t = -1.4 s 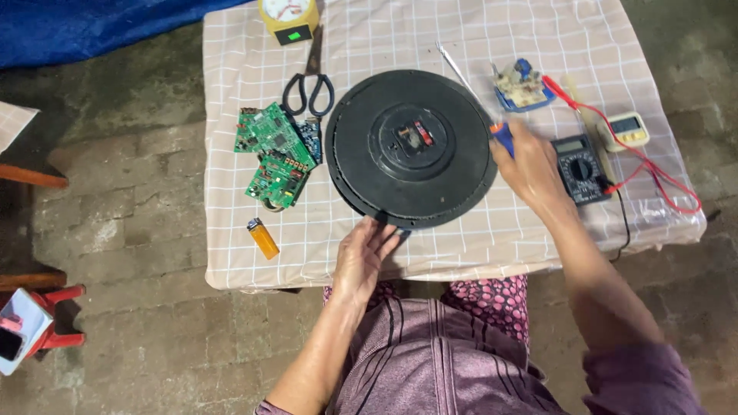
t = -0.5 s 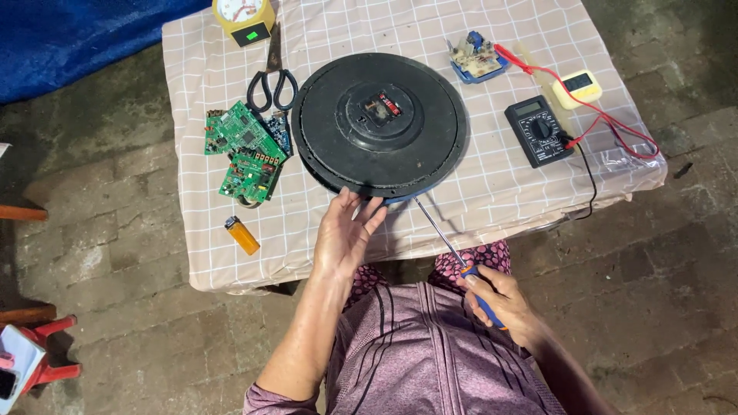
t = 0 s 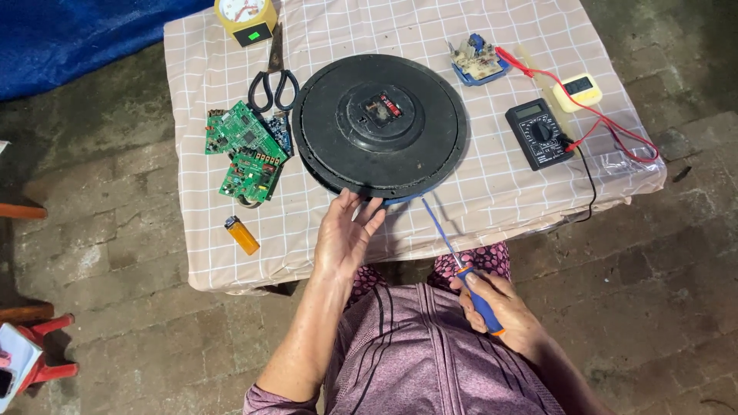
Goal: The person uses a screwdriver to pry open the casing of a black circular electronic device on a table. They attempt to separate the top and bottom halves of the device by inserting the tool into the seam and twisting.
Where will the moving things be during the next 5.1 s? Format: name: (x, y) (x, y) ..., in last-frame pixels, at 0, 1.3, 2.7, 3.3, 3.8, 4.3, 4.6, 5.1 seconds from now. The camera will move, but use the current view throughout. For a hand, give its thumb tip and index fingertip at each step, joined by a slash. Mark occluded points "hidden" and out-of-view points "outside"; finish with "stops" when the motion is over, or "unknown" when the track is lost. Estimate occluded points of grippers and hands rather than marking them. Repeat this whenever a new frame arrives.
left hand: (347, 191)/(354, 198) (353, 204)/(351, 202) (366, 203)/(365, 209) (369, 211)/(366, 214) (411, 212)/(410, 205) (407, 194)/(411, 205) stops

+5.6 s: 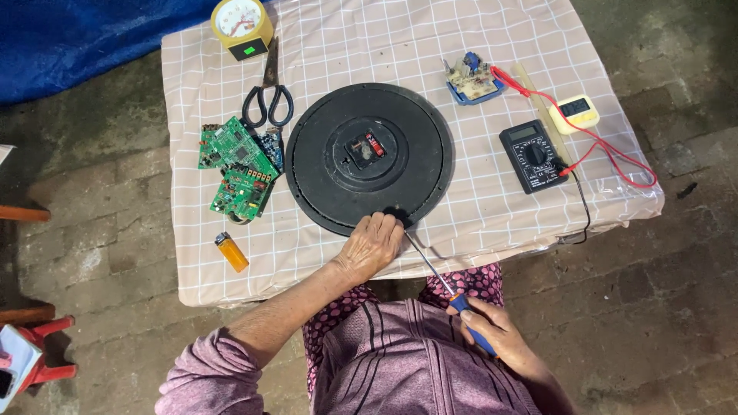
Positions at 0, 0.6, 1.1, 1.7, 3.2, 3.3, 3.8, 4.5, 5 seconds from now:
blue and orange screwdriver: (453, 295) (481, 293) (528, 229) (504, 207) (450, 182) (446, 182) (434, 180) (406, 181) (418, 179)
black round clock-like device: (369, 158) (364, 161) (354, 164) (353, 164) (345, 165) (344, 166) stops
left hand: (388, 225)/(395, 228) (379, 226)/(387, 226) (365, 235)/(371, 235) (364, 239)/(369, 234) (359, 244)/(358, 242) (358, 244)/(357, 242) (362, 251)/(353, 240) (409, 205)/(406, 168) (427, 200)/(429, 186)
right hand: (464, 313)/(445, 310) (486, 318)/(483, 298) (555, 258)/(559, 235) (514, 166)/(521, 155) (461, 165)/(474, 146) (459, 167)/(470, 145) (437, 167)/(445, 148) (394, 194)/(397, 169) (406, 194)/(427, 170)

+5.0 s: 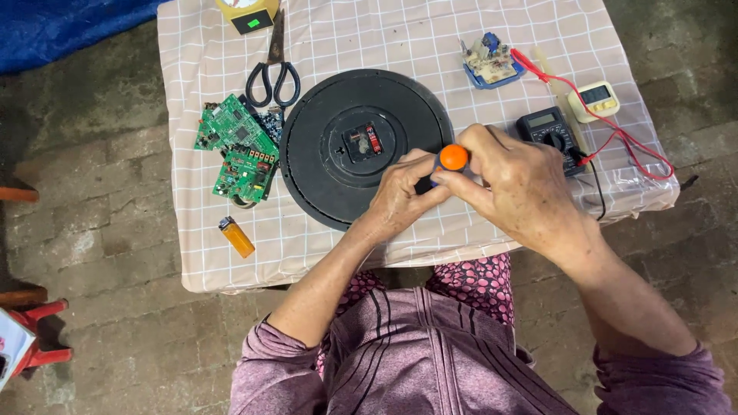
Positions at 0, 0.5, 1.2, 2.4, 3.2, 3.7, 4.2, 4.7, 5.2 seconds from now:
blue and orange screwdriver: (447, 164) (461, 159) (475, 164) (448, 165) (457, 151) (449, 158) (444, 169) (451, 179) (449, 175)
left hand: (453, 187)/(455, 172) (464, 183)/(449, 180) (469, 190)/(456, 175) (457, 189)/(463, 173) (467, 173)/(471, 170) (457, 180)/(458, 177) (458, 184)/(459, 179) (471, 191)/(467, 159) (465, 190)/(467, 154)
right hand: (438, 180)/(461, 155) (438, 162)/(472, 147) (445, 168)/(487, 144) (433, 189)/(439, 142) (468, 147)/(451, 113) (458, 157)/(439, 129) (465, 174)/(431, 153) (453, 175)/(457, 151) (454, 178)/(468, 164)

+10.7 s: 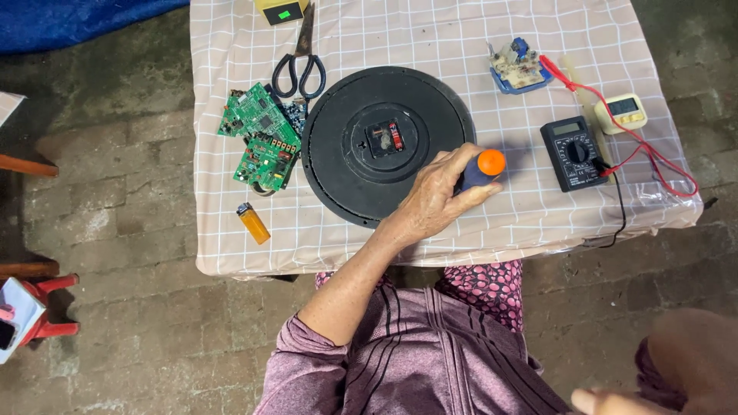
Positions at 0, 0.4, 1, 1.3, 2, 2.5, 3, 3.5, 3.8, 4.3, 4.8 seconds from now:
blue and orange screwdriver: (474, 175) (475, 180) (469, 176) (480, 163) (463, 169) (463, 174) (464, 167) (457, 168) (460, 167) (452, 172) (458, 169)
left hand: (494, 191)/(490, 165) (499, 196)/(488, 171) (490, 190)/(487, 158) (482, 182)/(484, 159) (478, 186)/(469, 167) (470, 189)/(460, 170) (474, 184)/(462, 164) (474, 181)/(459, 163) (469, 183)/(459, 167) (463, 191)/(459, 165) (465, 188)/(458, 165)
right hand: (588, 404)/(582, 374) (542, 234)/(554, 214) (472, 166)/(490, 162) (461, 175)/(500, 150) (450, 170)/(469, 147) (452, 176)/(470, 148) (453, 169)/(472, 140) (449, 176)/(464, 141) (449, 179)/(464, 136) (456, 173)/(444, 146) (469, 170)/(462, 145)

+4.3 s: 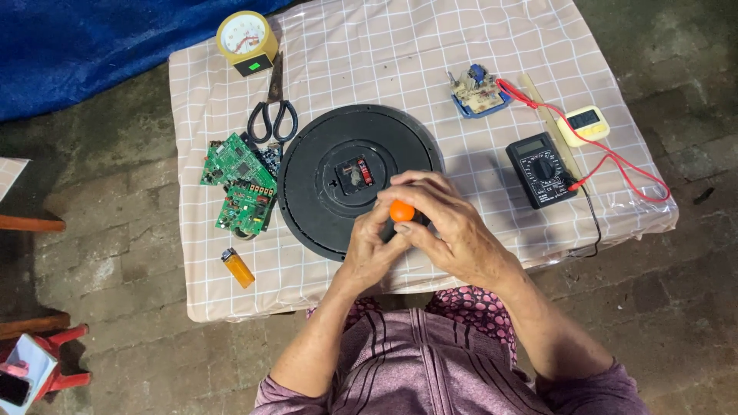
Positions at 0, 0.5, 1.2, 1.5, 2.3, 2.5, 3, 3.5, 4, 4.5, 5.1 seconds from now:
blue and orange screwdriver: (401, 213) (406, 211) (422, 213) (409, 206) (426, 204) (427, 202) (432, 196) (419, 200) (415, 204) (417, 208) (406, 210)
black round clock-like device: (360, 182) (360, 182) (360, 182) (360, 182) (360, 182) (360, 182) (360, 178) (365, 175) (385, 168) (387, 168) (375, 179)
left hand: (420, 227)/(415, 202) (419, 225)/(412, 203) (437, 223)/(430, 209) (425, 222)/(421, 202) (424, 226)/(412, 199) (320, 237)/(298, 222) (300, 233)/(291, 227) (311, 217)/(293, 201) (311, 186)/(304, 169) (321, 178)/(307, 156) (421, 234)/(424, 221)
right hand: (397, 219)/(383, 195) (409, 216)/(400, 193) (413, 219)/(416, 190) (411, 212)/(397, 187) (418, 204)/(431, 183) (417, 193)/(422, 177) (431, 172)/(427, 169) (419, 171)/(416, 170) (421, 174)/(416, 172) (416, 192)/(418, 170) (403, 217)/(386, 181)

